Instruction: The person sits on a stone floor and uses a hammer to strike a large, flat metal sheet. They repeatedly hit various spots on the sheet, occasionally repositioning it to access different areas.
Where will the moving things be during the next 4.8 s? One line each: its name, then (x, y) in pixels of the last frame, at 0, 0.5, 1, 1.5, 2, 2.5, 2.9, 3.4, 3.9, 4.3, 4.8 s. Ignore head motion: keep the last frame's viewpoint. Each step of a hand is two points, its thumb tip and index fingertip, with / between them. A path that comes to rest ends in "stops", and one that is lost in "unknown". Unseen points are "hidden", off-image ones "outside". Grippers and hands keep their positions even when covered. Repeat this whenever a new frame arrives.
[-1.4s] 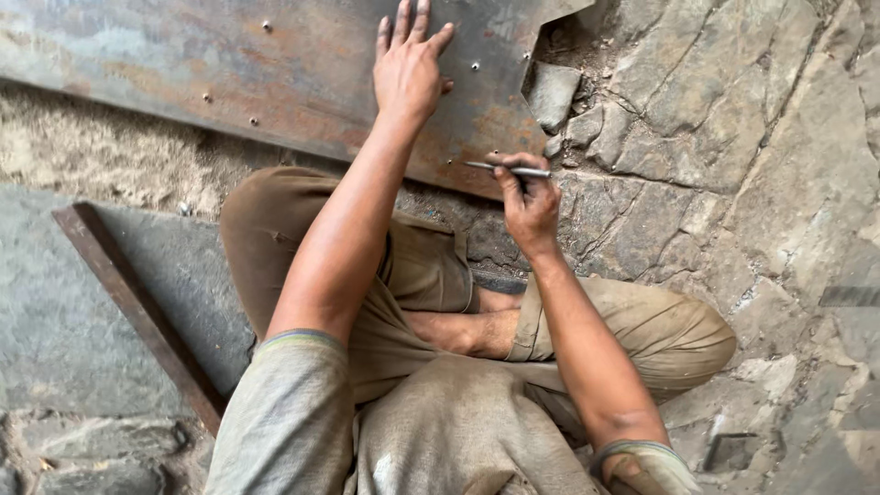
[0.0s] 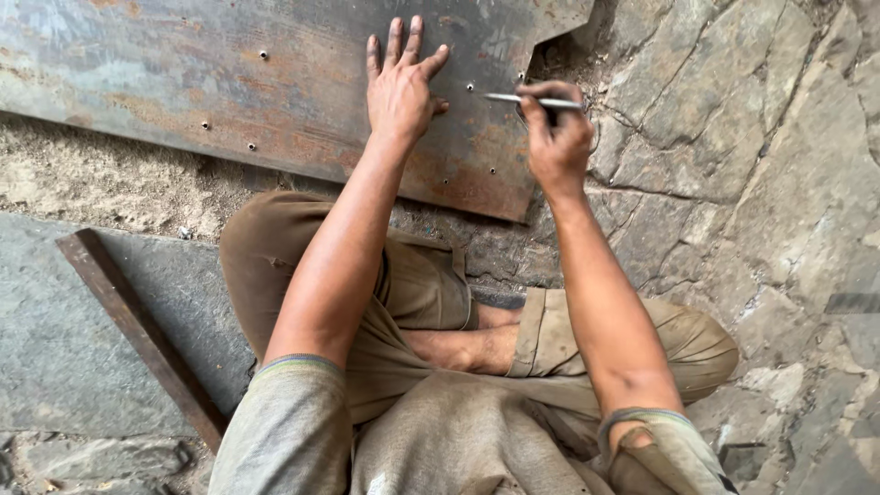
thin steel punch: (533, 100) (500, 79) (498, 85) (555, 86) (563, 71) (563, 62) (559, 60) (519, 110) outside outside outside
right hand: (529, 98)/(534, 91) (496, 74)/(502, 71) (468, 88)/(469, 82) (547, 103)/(545, 100) (554, 78)/(556, 73) (554, 63)/(561, 63) (550, 64)/(556, 66) (515, 89)/(520, 74) outside outside outside

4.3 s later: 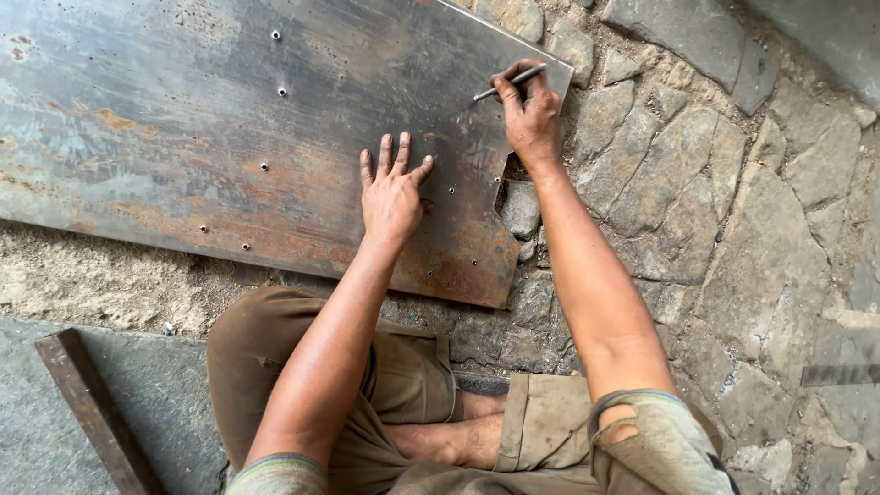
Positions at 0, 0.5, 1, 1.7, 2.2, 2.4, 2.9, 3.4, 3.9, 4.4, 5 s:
large rusty metal sheet: (261, 131) (261, 131) (261, 131) (261, 131) (261, 131) (261, 131) (261, 131) (283, 19) outside outside (359, 17)
thin steel punch: (510, 83) (493, 61) (574, 79) (530, 112) (551, 123) (560, 224) (490, 335) stops
small steel anvil block: hidden hidden hidden hidden hidden hidden (637, 446) (606, 401) (603, 414) (682, 442) (530, 185)
left hand: (425, 204)/(429, 159) (426, 203)/(430, 154) (426, 203)/(428, 153) (423, 208)/(427, 155) (426, 203)/(425, 152) (427, 205)/(425, 154) (299, 200)/(257, 166) (325, 135)/(327, 130) (346, 135)/(343, 144) (405, 57)/(364, 41) (393, 120)/(373, 109)
right hand: (493, 81)/(499, 75) (475, 48)/(489, 51) (571, 66)/(575, 67) (508, 95)/(507, 86) (548, 127)/(552, 121) (544, 229)/(547, 221) (570, 395)/(567, 393) (581, 391)/(597, 403) (585, 394)/(588, 416) (672, 440)/(673, 436) (505, 201)/(540, 201)

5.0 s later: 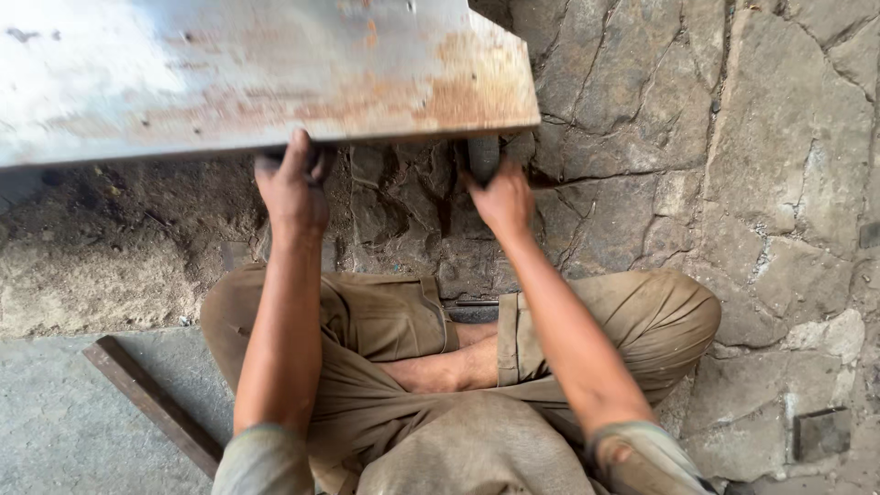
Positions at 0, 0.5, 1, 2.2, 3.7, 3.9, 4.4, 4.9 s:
large rusty metal sheet: (247, 69) (252, 122) (298, 99) (242, 163) (242, 163) (242, 163) (242, 163) (253, 161)
wooden-handled ball-peen hammer: hidden hidden hidden (552, 186) (622, 167) (676, 204) (544, 203) (583, 188)
left hand: (303, 141)/(293, 138) (339, 196)/(329, 197) (363, 174)/(357, 181) (393, 172)/(358, 137) (392, 211)/(410, 175) (396, 213)/(415, 174) (388, 214)/(413, 175) (386, 243)/(399, 210)
right hand: (469, 179)/(512, 169) (734, 276)/(752, 274) (629, 410)/(637, 385) (562, 233)/(576, 221) (617, 231)/(603, 219) (620, 242)/(603, 220) (563, 228)/(575, 226) (584, 209)/(577, 209)

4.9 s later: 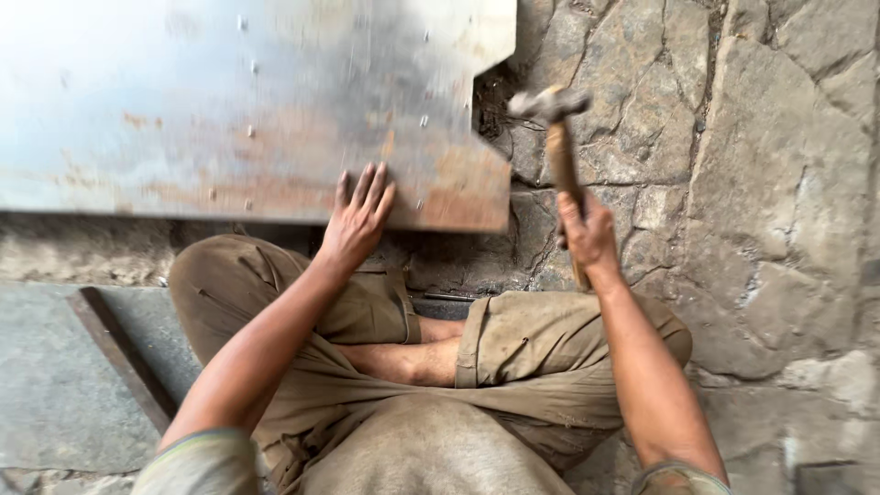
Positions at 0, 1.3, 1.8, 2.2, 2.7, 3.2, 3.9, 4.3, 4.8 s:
large rusty metal sheet: (241, 103) (237, 143) (239, 139) (239, 139) (239, 139) (268, 81) (290, 69) (273, 107) (237, 123)
wooden-handled ball-peen hammer: (564, 172) (516, 169) (535, 163) (526, 165) (502, 158) (540, 229) (540, 229) (545, 231) (545, 253)
small steel anvil block: hidden hidden hidden hidden hidden hidden (473, 110) (469, 122) (463, 136)
left hand: (374, 212)/(389, 181) (434, 251)/(443, 219) (439, 247)/(441, 215) (437, 248)/(442, 215) (437, 246)/(440, 215) (405, 219)/(422, 192) (423, 218)/(443, 199) (463, 271)/(478, 255) (425, 232)/(429, 217)
right hand: (562, 191)/(558, 193) (518, 181)/(522, 191) (522, 188)/(523, 170) (526, 194)/(529, 193) (516, 181)/(525, 200) (488, 194)/(484, 176) (452, 151)/(455, 138) (531, 242)/(532, 243) (527, 241)/(523, 247)

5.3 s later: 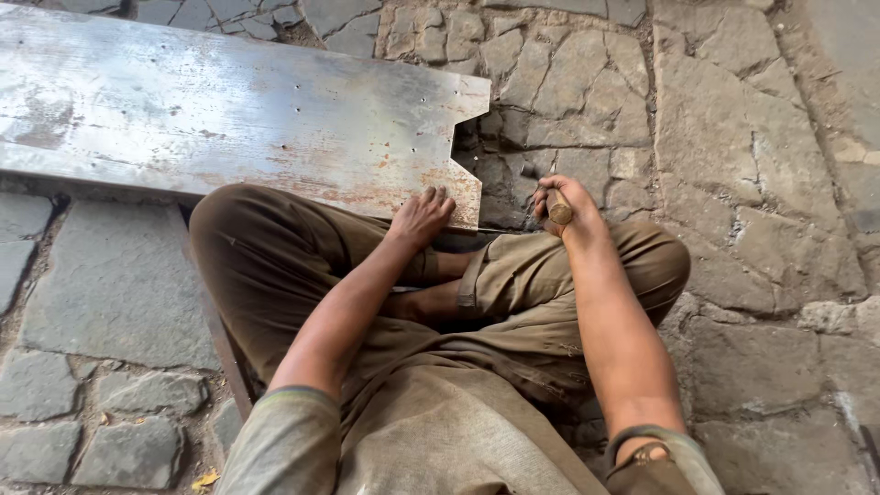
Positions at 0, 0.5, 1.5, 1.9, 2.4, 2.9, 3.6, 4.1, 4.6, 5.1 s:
large rusty metal sheet: (234, 117) (278, 123) (317, 157) (317, 157) (295, 164) (294, 168) (374, 138) (335, 168) (345, 176) (349, 179)
wooden-handled ball-peen hammer: (553, 201) (539, 140) (534, 80) (489, 113) (661, 213) (689, 225) (676, 224) (546, 173) (508, 77) (489, 121)
left hand: (444, 213)/(443, 200) (454, 224)/(456, 204) (453, 131)/(455, 98) (449, 127)/(451, 95) (359, 220)/(336, 245) (345, 229)/(351, 236) (353, 128)/(349, 134) (386, 233)/(383, 242) (387, 237)/(383, 250) (389, 239)/(384, 252)
right hand: (546, 179)/(544, 184) (538, 185)/(556, 156) (523, 137)/(530, 140) (508, 150)/(519, 161) (668, 246)/(648, 258) (696, 252)/(671, 265) (688, 246)/(659, 258) (561, 209)/(560, 227) (505, 120)/(516, 121) (509, 153)/(519, 163)

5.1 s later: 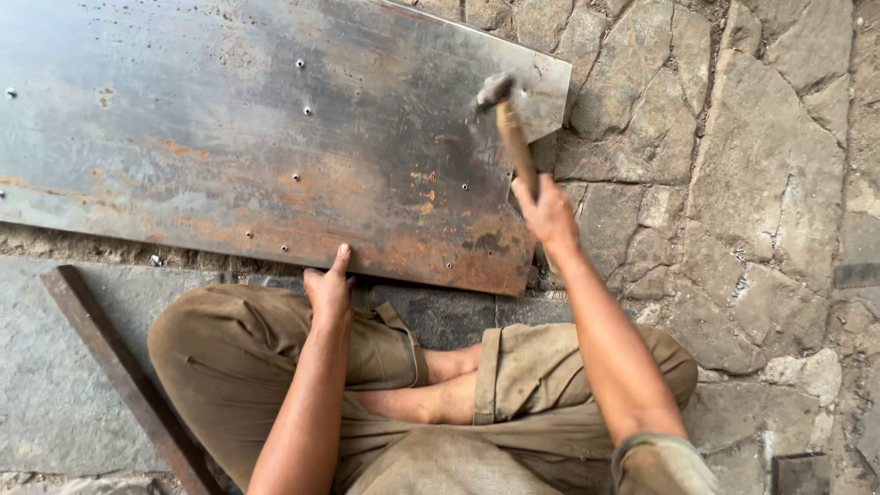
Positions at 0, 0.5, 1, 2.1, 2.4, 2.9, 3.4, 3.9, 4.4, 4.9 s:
large rusty metal sheet: (275, 138) (297, 58) (268, 91) (277, 82) (276, 45) (281, 63) (278, 70) (247, 42) (345, 44) (433, 57)
wooden-handled ball-peen hammer: (517, 148) (749, 214) (592, 227) (581, 183) (668, 220) (742, 241) (539, 173) (495, 344) (480, 337) (480, 337)
small steel anvil block: hidden hidden hidden hidden hidden hidden hidden hidden (496, 128) (441, 123)
left hand: (344, 249)/(332, 254) (357, 115)/(322, 102) (364, 187)/(348, 181) (357, 174)/(331, 161) (358, 103)/(328, 98) (362, 131)/(340, 136) (362, 135)/(344, 142) (208, 115)/(213, 120) (309, 87)/(285, 79) (350, 104)/(324, 99)
right hand: (524, 181)/(528, 188) (685, 259)/(652, 247) (583, 264)/(570, 262) (567, 219)/(560, 217) (624, 264)/(608, 255) (667, 260)/(650, 227) (528, 218)/(535, 218) (497, 332)/(500, 357) (476, 158)/(523, 123) (418, 148)/(436, 137)

